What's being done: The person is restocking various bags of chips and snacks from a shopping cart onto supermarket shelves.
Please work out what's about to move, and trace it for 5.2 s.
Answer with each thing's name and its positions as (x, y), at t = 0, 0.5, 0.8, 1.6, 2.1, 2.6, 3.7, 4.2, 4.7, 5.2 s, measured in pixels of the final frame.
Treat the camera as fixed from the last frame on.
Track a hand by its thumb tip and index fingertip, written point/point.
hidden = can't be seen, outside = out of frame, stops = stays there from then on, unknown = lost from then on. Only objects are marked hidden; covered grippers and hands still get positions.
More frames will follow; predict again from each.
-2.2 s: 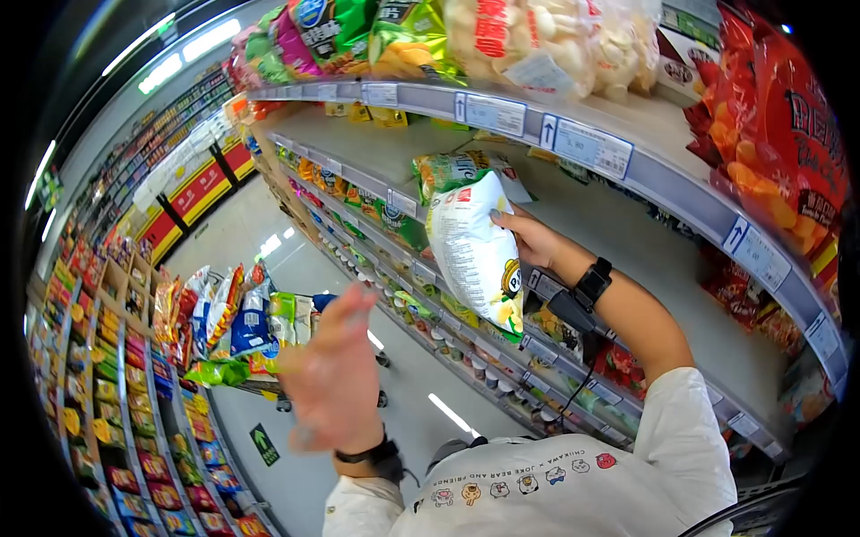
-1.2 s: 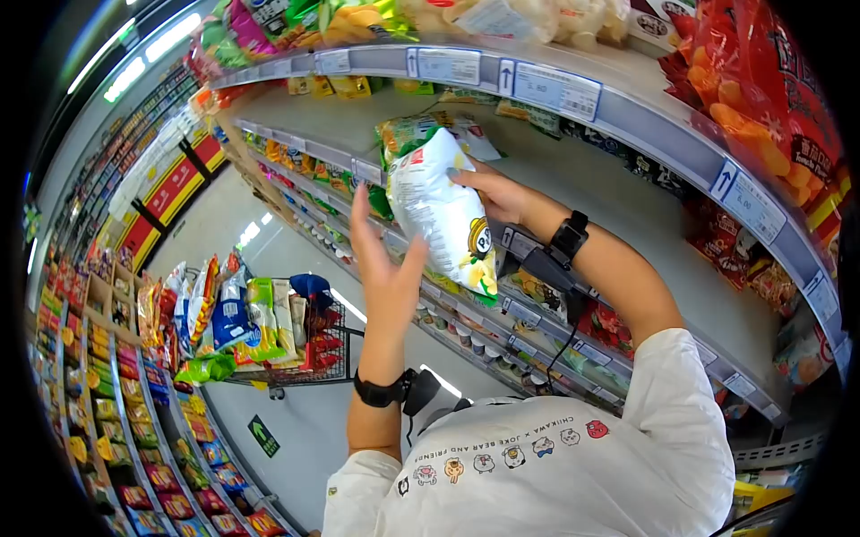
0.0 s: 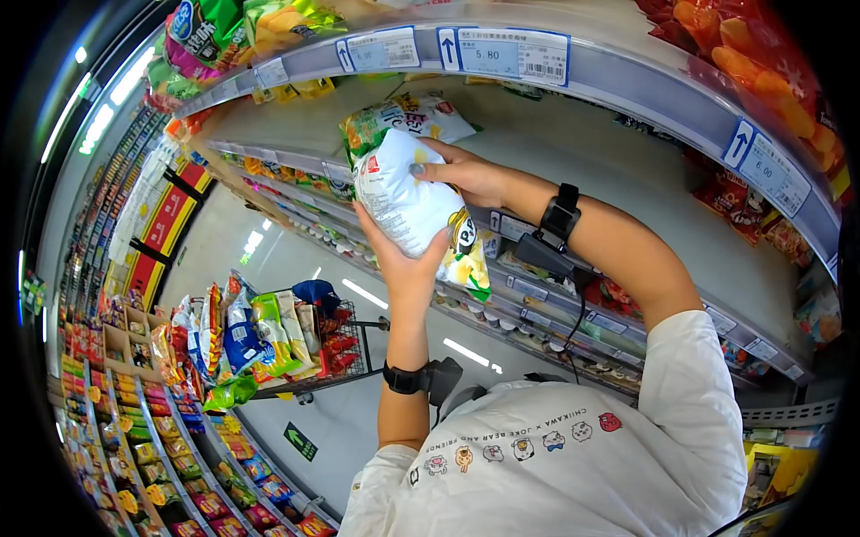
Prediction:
white and green snack bag: (414, 208) (416, 216) (418, 229) (387, 266) (388, 276) (404, 265) (516, 129) (507, 102) (514, 110) hidden
left hand: (443, 232)/(359, 202) (444, 238)/(362, 211) (433, 247)/(358, 229) (343, 287)/(363, 262) (344, 290)/(370, 277) (361, 305)/(362, 263) (468, 135)/(449, 104) (467, 119)/(448, 88) (464, 126)/(445, 90) (470, 130)/(451, 94)
right hand: (413, 173)/(395, 147) (410, 183)/(391, 153) (406, 195)/(384, 166) (398, 236)/(394, 245) (399, 249)/(388, 260) (405, 255)/(404, 244) (556, 93)/(553, 85) (567, 69)/(571, 62) (583, 71)/(587, 63) (606, 84)/(612, 78)

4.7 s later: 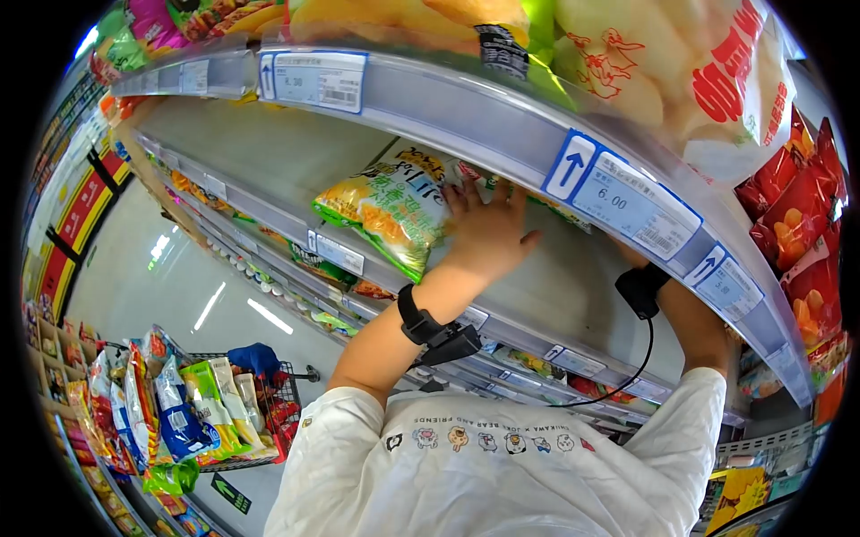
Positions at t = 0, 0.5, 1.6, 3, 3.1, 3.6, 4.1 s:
white and green snack bag: (392, 201) (392, 201) (400, 202) (436, 185) (442, 190) (446, 177) (450, 165)
left hand: (531, 236)/(514, 180) (532, 239)/(515, 184) (353, 193)/(327, 173) (420, 162)/(404, 137) (419, 164)/(408, 144) (450, 165)/(437, 131) (443, 188)/(417, 136)
right hand: (655, 204)/(654, 192) (669, 223)/(669, 212) (449, 202)/(451, 227) (470, 181)/(464, 164) (469, 185)/(464, 170) (476, 173)/(467, 164) (488, 184)/(482, 164)

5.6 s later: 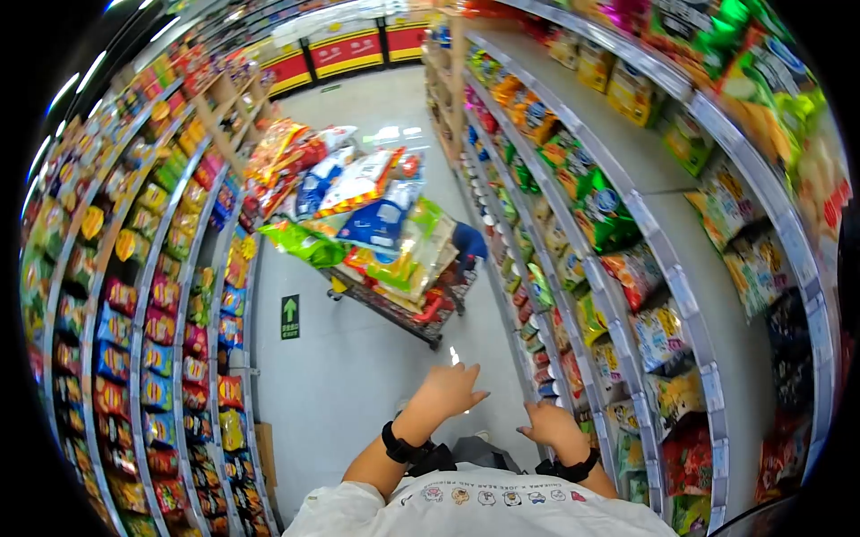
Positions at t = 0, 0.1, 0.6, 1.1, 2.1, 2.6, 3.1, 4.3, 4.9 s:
red and yellow prawn cracker bag: (357, 183) (357, 183) (357, 183) (357, 183) (360, 176) (336, 222) (366, 290) (515, 431) (501, 431)
left hand: (484, 395)/(476, 368) (447, 388)/(438, 360) (287, 340)/(280, 319) (280, 292)/(269, 266) (325, 192)/(319, 178) (266, 237)/(278, 227) (320, 294)/(343, 281) (430, 471)/(485, 405) (439, 444)/(471, 411)
right hand: (525, 433)/(529, 407) (498, 415)/(502, 387) (338, 359)/(332, 328) (331, 234)/(332, 202) (357, 188)/(356, 165) (315, 259)/(309, 235) (325, 354)/(315, 325) (470, 519)/(509, 501) (451, 535)/(487, 519)

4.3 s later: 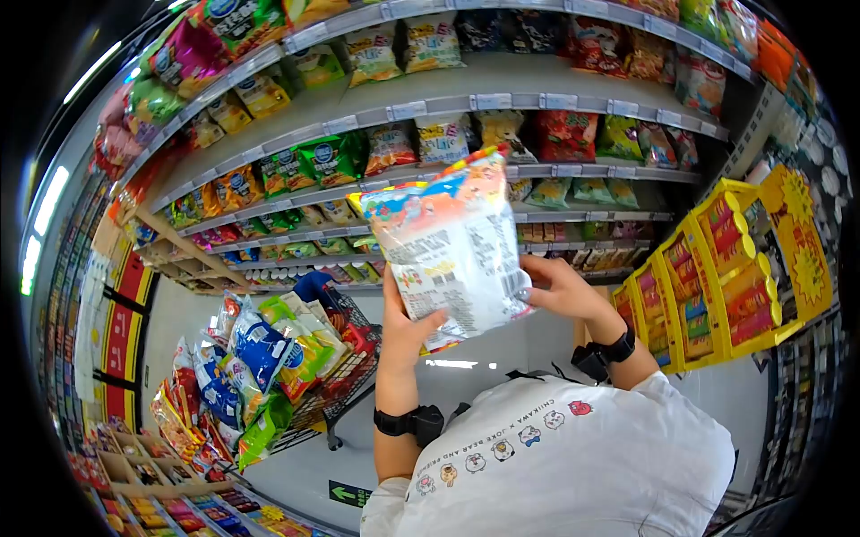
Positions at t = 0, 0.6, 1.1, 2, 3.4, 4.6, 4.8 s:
red and yellow prawn cracker bag: (447, 252) (449, 266) (454, 272) (467, 262) (591, 244) (670, 81) (671, 74)
left hand: (449, 311)/(402, 257) (434, 309)/(416, 282) (437, 308)/(428, 288) (449, 303)/(482, 290) (588, 274)/(565, 238) (645, 99)/(652, 73) (653, 88)/(661, 68)
right hand: (521, 296)/(510, 261) (530, 308)/(517, 275) (541, 287)/(531, 297) (532, 280)/(484, 293) (612, 247)/(620, 227) (678, 94)/(685, 92) (680, 76)/(682, 73)

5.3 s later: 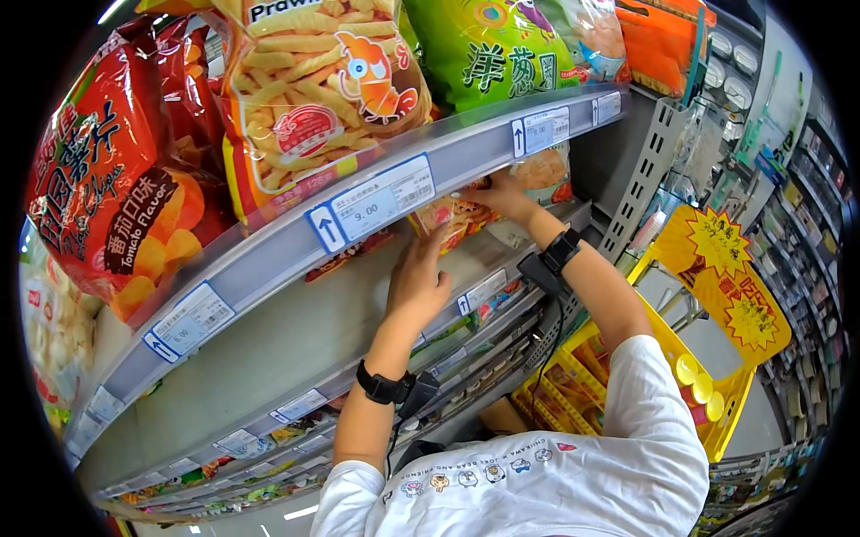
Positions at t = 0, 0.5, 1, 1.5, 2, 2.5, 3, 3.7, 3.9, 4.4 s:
left hand: (441, 274)/(444, 225) (435, 271)/(433, 228) (434, 273)/(431, 240) (435, 269)/(436, 246) (337, 430)/(326, 416) outside outside unknown
right hand: (461, 195)/(467, 159) (459, 204)/(466, 159) (531, 180)/(540, 177) (525, 196)/(533, 190) (392, 397)/(380, 391) outside outside outside outside outside

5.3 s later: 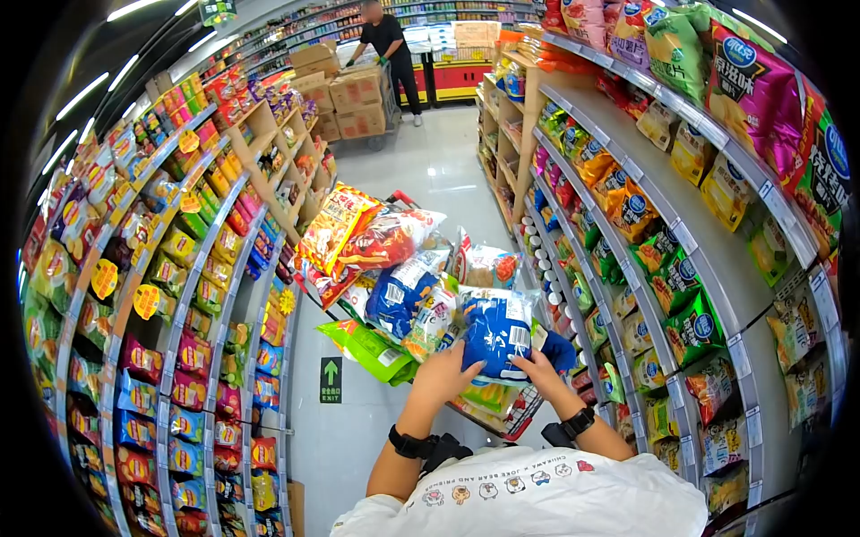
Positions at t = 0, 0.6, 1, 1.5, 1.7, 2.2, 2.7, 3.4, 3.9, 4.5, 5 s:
blue and white shark snack bag: (497, 333) (521, 295) (499, 311) (477, 318) (481, 318) (539, 303) (519, 314) (517, 308) (516, 313) (519, 325) (515, 344)
left hand: (480, 366)/(461, 342) (484, 350)/(479, 318) (488, 354)/(468, 306) (477, 346)/(497, 330) (469, 351)/(504, 345) (484, 337)/(504, 305) (482, 326)/(487, 304) (472, 330)/(479, 305) (474, 326)/(485, 312) (482, 334)/(496, 324) (495, 377)/(493, 345)
right hand: (512, 359)/(510, 351) (551, 363)/(574, 324) (525, 386)/(551, 341) (515, 394)/(506, 397) (509, 398)/(494, 405) (539, 371)/(588, 316) (566, 348)/(543, 325) (555, 363)/(552, 332) (585, 348)/(558, 333) (577, 353)/(554, 343) (564, 400)/(575, 350)

